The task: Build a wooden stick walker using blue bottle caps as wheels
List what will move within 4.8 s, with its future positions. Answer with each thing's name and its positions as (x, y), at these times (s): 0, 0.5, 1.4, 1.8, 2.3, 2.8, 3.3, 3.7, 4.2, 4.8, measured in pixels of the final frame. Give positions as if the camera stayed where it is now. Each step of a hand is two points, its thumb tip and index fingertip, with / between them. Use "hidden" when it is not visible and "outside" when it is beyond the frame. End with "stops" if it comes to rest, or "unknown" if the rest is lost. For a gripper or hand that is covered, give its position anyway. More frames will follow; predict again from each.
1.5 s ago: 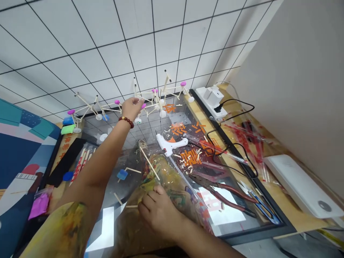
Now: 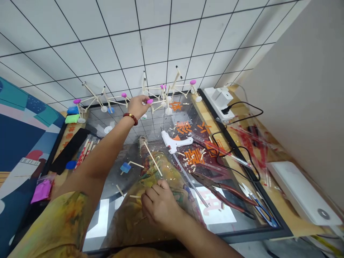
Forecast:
short wooden stick: (135, 196) (134, 196) (130, 183) (141, 175) (132, 187) (134, 186) (136, 195) (136, 196) (139, 192) (137, 197)
short wooden stick: (120, 190) (120, 190) (120, 190) (120, 190) (120, 190) (122, 195) (125, 193) (132, 189) (133, 186) hidden
left hand: (151, 105)/(150, 100) (124, 172)/(128, 169) (116, 194)/(127, 196) (111, 181)/(116, 177) (111, 180)/(116, 178) (118, 200)/(126, 199) (120, 196)/(126, 197) (123, 200)/(127, 198) (131, 197)/(134, 194) (128, 195)/(132, 195)
right hand: (144, 201)/(146, 203) (143, 198)/(143, 198) (139, 181)/(135, 179) (149, 175)/(147, 174) (139, 187)/(139, 187) (139, 186)/(140, 184) (143, 190)/(140, 191) (144, 190)/(140, 191) (150, 191)/(150, 192) (149, 195)/(147, 197)

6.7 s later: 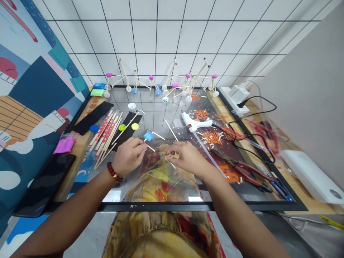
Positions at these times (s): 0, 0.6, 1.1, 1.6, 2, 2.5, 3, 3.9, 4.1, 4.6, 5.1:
short wooden stick: (150, 148) (151, 148) (149, 148) (161, 145) (163, 145) (164, 146) (163, 144) (162, 145) stops
short wooden stick: (172, 163) (170, 151) (170, 151) (170, 151) hidden hidden hidden hidden hidden hidden hidden
left hand: (144, 148)/(148, 148) (146, 149)/(149, 147) (142, 145)/(145, 144) (148, 151)/(152, 149) (157, 158)/(161, 154) (161, 158)/(164, 155) (162, 158)/(165, 152) (150, 151)/(156, 145) (137, 138)/(141, 131) (141, 142)/(145, 136) (141, 142)/(145, 135)
right hand: (167, 157)/(168, 156) (173, 141)/(167, 138) (155, 150)/(155, 150) (176, 138)/(173, 138) (169, 146)/(168, 147) (169, 149)/(166, 150) (168, 149)/(167, 151) (172, 146)/(169, 147) (172, 146)/(167, 145) (167, 145)/(167, 144) (169, 149)/(163, 145)

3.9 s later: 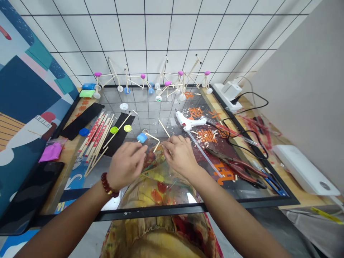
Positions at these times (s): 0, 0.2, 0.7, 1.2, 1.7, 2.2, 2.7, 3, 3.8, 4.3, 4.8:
short wooden stick: (156, 147) (156, 147) (156, 147) (156, 149) (155, 156) stops
left hand: (143, 155)/(149, 148) (129, 141)/(133, 134) (134, 144)/(138, 139) (134, 145)/(138, 137) (132, 144)/(137, 135) (147, 146)/(139, 128) (145, 143)/(141, 136) (144, 142)/(141, 137) (142, 140)/(140, 133) (142, 140)/(140, 133) (143, 141)/(143, 133)
right hand: (165, 147)/(163, 148) (166, 147)/(162, 146) (161, 146)/(161, 145) (163, 150)/(157, 147) (156, 153)/(159, 153) (156, 145)/(157, 137) (155, 142)/(156, 137) stops

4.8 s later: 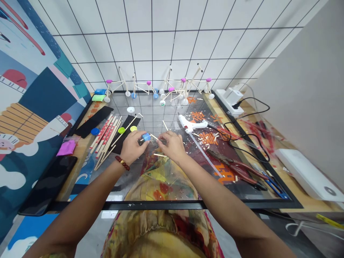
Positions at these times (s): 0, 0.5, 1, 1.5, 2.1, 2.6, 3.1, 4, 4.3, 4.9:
left hand: (147, 141)/(147, 134) (148, 141)/(148, 135) (149, 140)/(150, 136) (149, 141)/(150, 136) (150, 143)/(147, 130) (148, 139)/(146, 129) (61, 117)/(28, 103) (122, 132)/(122, 127) (121, 128)/(123, 125) (118, 124)/(119, 124)
right hand: (158, 141)/(158, 140) (159, 140)/(157, 142) (158, 141)/(157, 142) (158, 140)/(157, 142) (156, 141)/(156, 138) (157, 140)/(157, 138) (166, 133)/(165, 130) (170, 133)/(168, 133) (173, 131)/(171, 131) (183, 126)/(182, 126)

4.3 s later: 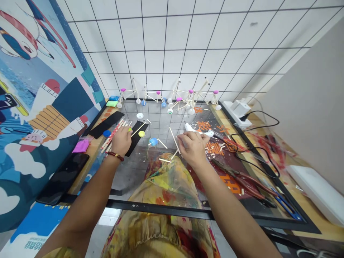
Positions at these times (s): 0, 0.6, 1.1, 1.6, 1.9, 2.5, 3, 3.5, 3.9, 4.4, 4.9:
lime green bottle cap: (130, 130) (128, 130) (127, 127) (124, 125) (127, 127) (134, 128) (162, 119) (170, 128) (171, 129) (123, 129) hidden
white hot glue gun: (195, 132) (192, 131) (192, 133) (192, 134) (191, 134) (201, 131) (197, 139) (192, 144) (193, 144) (206, 139) (205, 140)
left hand: (131, 132)/(133, 129) (129, 128)/(129, 128) (134, 128)/(131, 123) (124, 123)/(126, 127) (126, 124)/(130, 124) (136, 129)/(135, 124) (162, 121)/(162, 115) (170, 130)/(170, 122) (173, 129)/(170, 121) (124, 130)/(120, 122) (142, 136)/(144, 126)
right hand: (180, 138)/(178, 138) (190, 134)/(188, 134) (203, 138)/(200, 135) (203, 136)/(196, 133) (201, 134)/(193, 131) (204, 134)/(198, 127) (189, 138)/(196, 145) (186, 143)/(194, 149) (187, 142)/(194, 149) (196, 138)/(199, 144) (195, 139)/(197, 145)

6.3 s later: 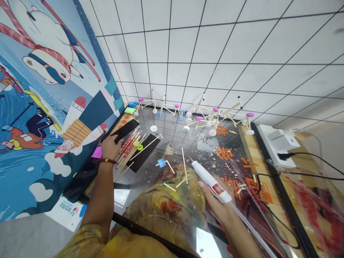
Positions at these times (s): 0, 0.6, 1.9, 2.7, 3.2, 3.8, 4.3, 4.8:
dark blue bottle cap: hidden (143, 140) (175, 164) (175, 166) (175, 167) stops
white hot glue gun: (212, 182) (206, 184) (194, 187) (195, 188) (196, 189) (195, 190) stops
left hand: (123, 140)/(121, 138) (140, 139)/(143, 138) (173, 166)/(176, 159) (174, 167)/(176, 159) (174, 169)/(176, 158) (173, 169)/(175, 157) (172, 171)/(175, 156) (172, 172)/(174, 156)
right hand: (201, 181)/(204, 187) (195, 184)/(201, 191) (190, 186)/(197, 195) (190, 188)/(198, 196) (191, 188)/(199, 196) (192, 189)/(201, 198) stops

